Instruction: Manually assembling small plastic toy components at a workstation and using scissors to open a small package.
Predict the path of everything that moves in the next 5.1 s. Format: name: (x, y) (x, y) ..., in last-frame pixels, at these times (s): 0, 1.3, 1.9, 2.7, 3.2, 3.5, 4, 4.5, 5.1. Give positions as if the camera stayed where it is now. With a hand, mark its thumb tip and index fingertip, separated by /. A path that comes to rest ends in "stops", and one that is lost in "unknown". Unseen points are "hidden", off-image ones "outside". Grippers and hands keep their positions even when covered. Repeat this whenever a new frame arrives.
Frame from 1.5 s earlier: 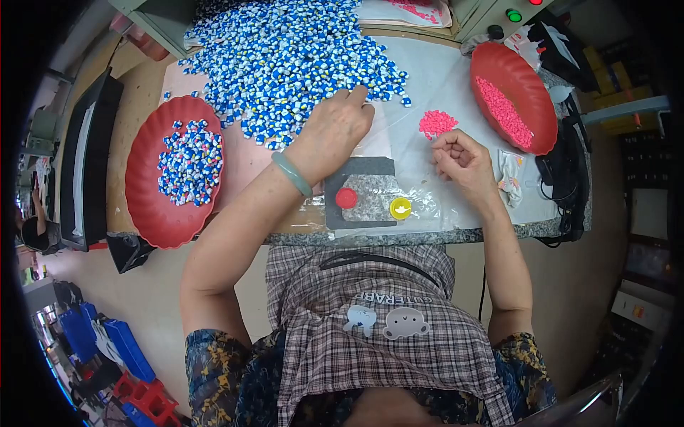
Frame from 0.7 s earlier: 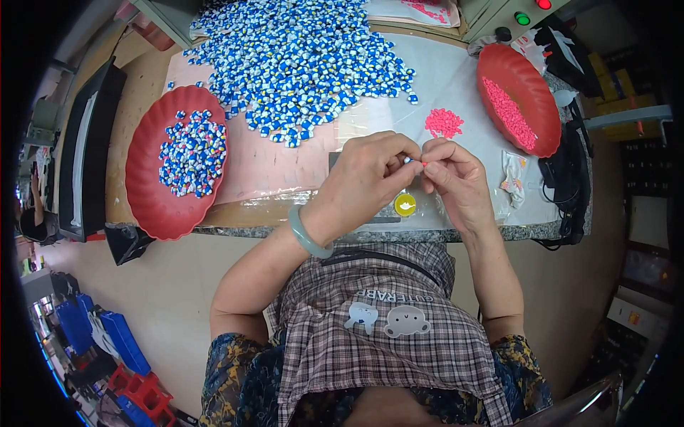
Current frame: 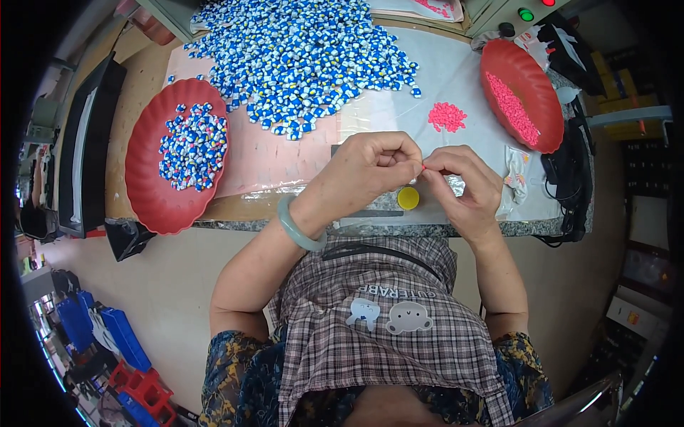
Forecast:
small blue and white toy body: hidden (399, 184) (404, 185) (406, 186) (408, 188) (409, 191) (409, 203) hidden hidden
tiny pink plastic part: (425, 168) hidden (424, 183) (433, 185) (419, 187) (415, 191) hidden hidden hidden
left hand: (420, 168)/(421, 170) (391, 191)/(396, 174) (398, 191)/(405, 175) (397, 183)/(407, 174) (401, 197)/(409, 178) (401, 199)/(408, 185) (401, 204)/(409, 195) (185, 144)/(183, 126) (297, 146)/(300, 134)
right hand: (428, 170)/(432, 161) (432, 199)/(430, 192) (428, 185)/(429, 177) (438, 186)/(439, 180) (425, 188)/(429, 182) (422, 191)/(424, 185) (417, 201)/(424, 190) (441, 133)/(445, 125) (446, 141)/(450, 140)

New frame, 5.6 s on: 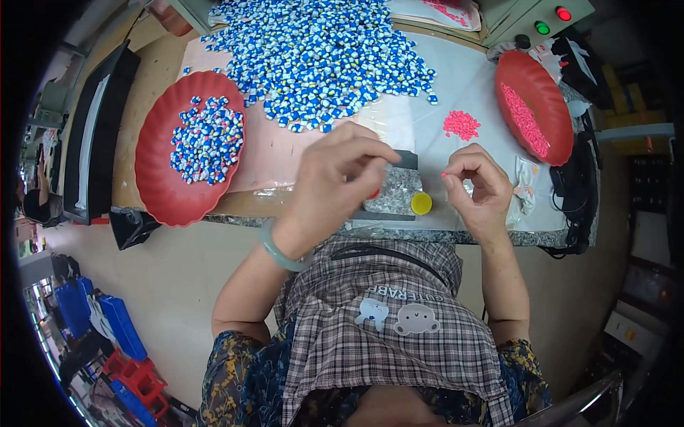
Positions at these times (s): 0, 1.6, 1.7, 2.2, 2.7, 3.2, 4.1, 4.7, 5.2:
small blue and white toy body: hidden (407, 194) (398, 201) (407, 195) (414, 191) (413, 194) (419, 200) (402, 270) (401, 270)
tiny pink plastic part: (442, 174) hidden hidden (440, 200) (444, 198) (447, 196) (426, 199) (406, 270) (405, 268)
left hand: (380, 162)/(390, 155) (397, 188)/(403, 186) (395, 184)/(400, 187) (394, 180)/(410, 182) (402, 193)/(413, 180) (406, 198)/(413, 179) (410, 206)/(420, 190) (396, 273)/(404, 260) (399, 279)/(404, 262)
right hand: (443, 179)/(448, 172) (441, 207)/(441, 202) (440, 206)/(440, 201) (449, 202)/(449, 197) (449, 200)/(448, 197) (450, 196)/(449, 192) (431, 203)/(433, 196) (410, 265)/(426, 254) (404, 277)/(416, 265)

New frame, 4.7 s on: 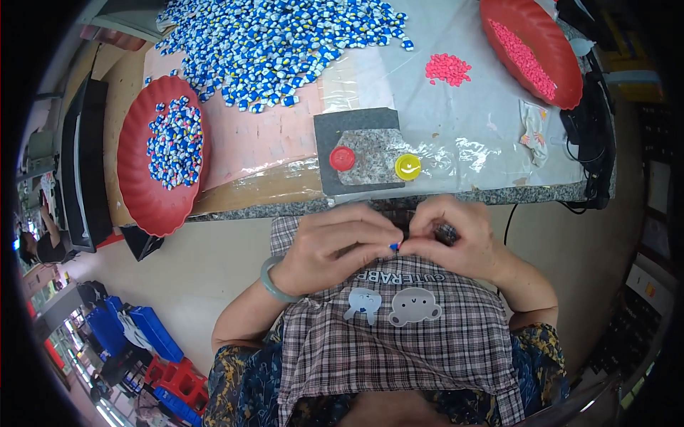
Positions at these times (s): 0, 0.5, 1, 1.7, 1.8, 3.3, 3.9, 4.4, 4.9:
small blue and white toy body: (394, 248) (394, 246) (396, 234) hidden hidden hidden hidden hidden hidden
tiny pink plastic part: (399, 247) (398, 244) (400, 233) hidden hidden hidden hidden hidden hidden
left hand: (387, 251)/(395, 236) (393, 257)/(396, 237) (393, 241)/(396, 225) (170, 152)/(162, 138) (167, 150)/(158, 136) (316, 110)/(325, 98) (423, 166)/(419, 167) (420, 165)/(424, 168) (398, 163)/(417, 158)
right hand: (404, 240)/(420, 226) (399, 253)/(412, 238) (398, 247)/(410, 232) (441, 88)/(440, 82) (440, 87)/(439, 81) (440, 96)/(441, 91) (444, 166)/(446, 161) (433, 171)/(436, 163) (441, 162)/(446, 154)

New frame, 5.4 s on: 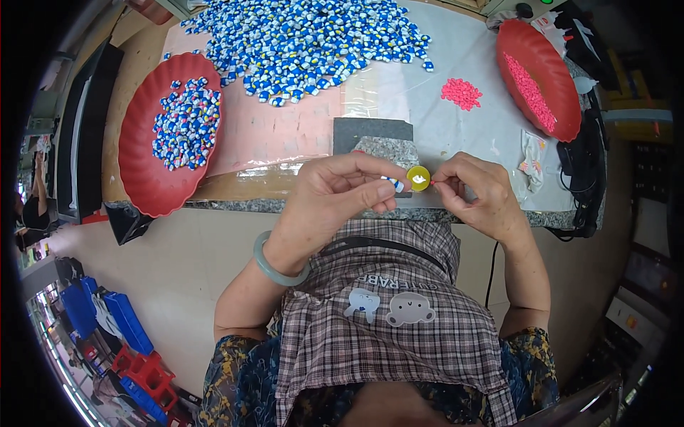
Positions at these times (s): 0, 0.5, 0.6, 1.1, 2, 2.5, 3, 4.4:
small blue and white toy body: (394, 185) (399, 191) (399, 188) (409, 178) (256, 118) hidden hidden hidden
left hand: (389, 187)/(401, 172) (389, 193)/(401, 174) (392, 192)/(403, 173) (401, 185)/(408, 166) (252, 132)/(254, 115) (322, 82)/(335, 63) (445, 85)/(440, 82) (429, 151)/(426, 147)
right hand: (442, 184)/(444, 178) (442, 182)/(440, 176) (443, 183)/(440, 177) (425, 180)/(427, 173) (462, 129)/(463, 119) (449, 100)/(450, 94) (467, 115)/(467, 115) (440, 146)/(442, 137)

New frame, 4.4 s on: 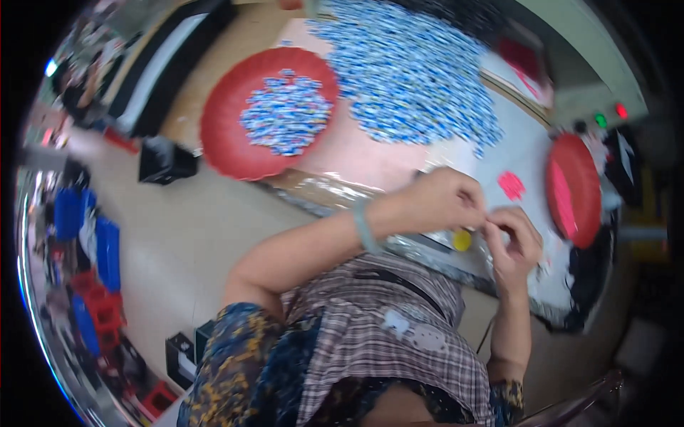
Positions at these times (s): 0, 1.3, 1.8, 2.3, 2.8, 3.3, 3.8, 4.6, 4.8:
tiny pink plastic part: hidden hidden hidden (475, 241) (469, 240) (461, 240) hidden hidden hidden
left hand: (480, 222)/(477, 219) (451, 229)/(464, 219) (449, 242)/(458, 231) (455, 240)/(464, 225) (456, 241)/(463, 233) (443, 233)/(453, 227) (360, 117)/(370, 105) (478, 152)/(485, 149) (483, 182)/(490, 181)
right hand: (487, 221)/(491, 215) (478, 251)/(480, 245) (477, 252)/(478, 244) (478, 245)/(481, 240) (472, 241)/(476, 237) (467, 244)/(476, 237) (513, 205)/(518, 201) (510, 217)/(515, 212) (512, 218)/(516, 214)

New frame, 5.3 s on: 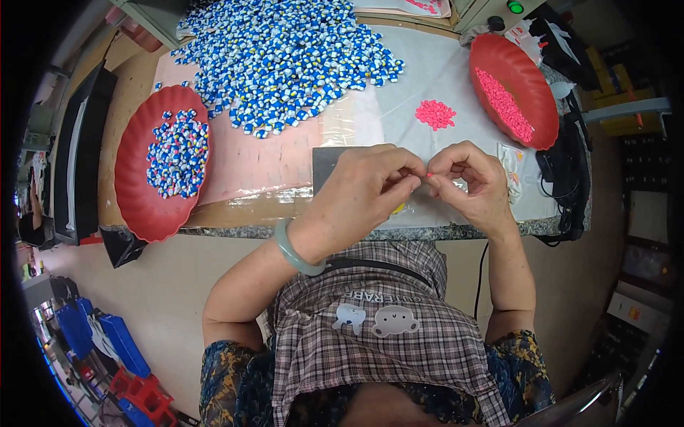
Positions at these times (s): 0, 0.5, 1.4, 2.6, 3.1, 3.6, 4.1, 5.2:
small blue and white toy body: hidden (406, 205) (373, 187) (389, 196) hidden hidden hidden hidden
tiny pink plastic part: (430, 175) (419, 187) (408, 200) (397, 193) hidden hidden hidden hidden
left hand: (416, 179)/(416, 172) (413, 193)/(411, 192) (364, 188)/(376, 173) (381, 200)/(385, 189) (288, 170)/(291, 157) (291, 107)/(298, 94) (370, 74)/(374, 75) (356, 150)/(362, 135)
right hand: (431, 179)/(436, 168) (421, 194)/(426, 181) (420, 201)/(418, 196) (404, 193)/(408, 190) (420, 175)/(426, 165) (439, 133)/(442, 127) (442, 136)/(443, 129) (452, 154)/(451, 147)

